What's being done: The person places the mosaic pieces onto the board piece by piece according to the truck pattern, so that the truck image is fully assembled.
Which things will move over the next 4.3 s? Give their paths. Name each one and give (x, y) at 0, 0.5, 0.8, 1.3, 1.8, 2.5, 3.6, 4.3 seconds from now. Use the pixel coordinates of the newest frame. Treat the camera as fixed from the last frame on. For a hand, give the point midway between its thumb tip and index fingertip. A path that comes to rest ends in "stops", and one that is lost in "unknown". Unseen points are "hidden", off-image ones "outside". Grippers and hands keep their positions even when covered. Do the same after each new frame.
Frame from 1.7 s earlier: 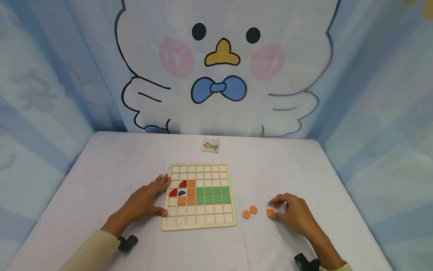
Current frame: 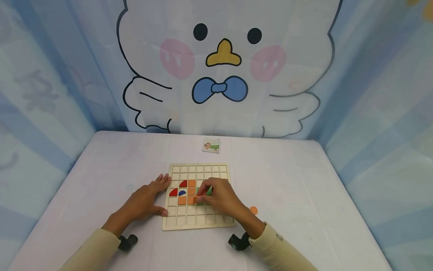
orange square tile: (197, 199) (176, 198) (173, 200) stops
orange round tile: (254, 210) (254, 210) (254, 210) (254, 210) (254, 210) (254, 210) (250, 210) (223, 201)
right hand: (198, 197) (179, 195) (175, 196) (174, 197) (195, 195) (251, 201) (249, 209) (223, 200)

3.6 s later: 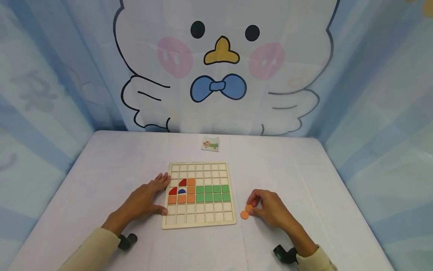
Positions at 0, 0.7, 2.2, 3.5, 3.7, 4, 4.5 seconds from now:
orange round tile: (249, 209) (222, 199) (181, 208) stops
right hand: (249, 207) (222, 198) (183, 207) (241, 211) stops

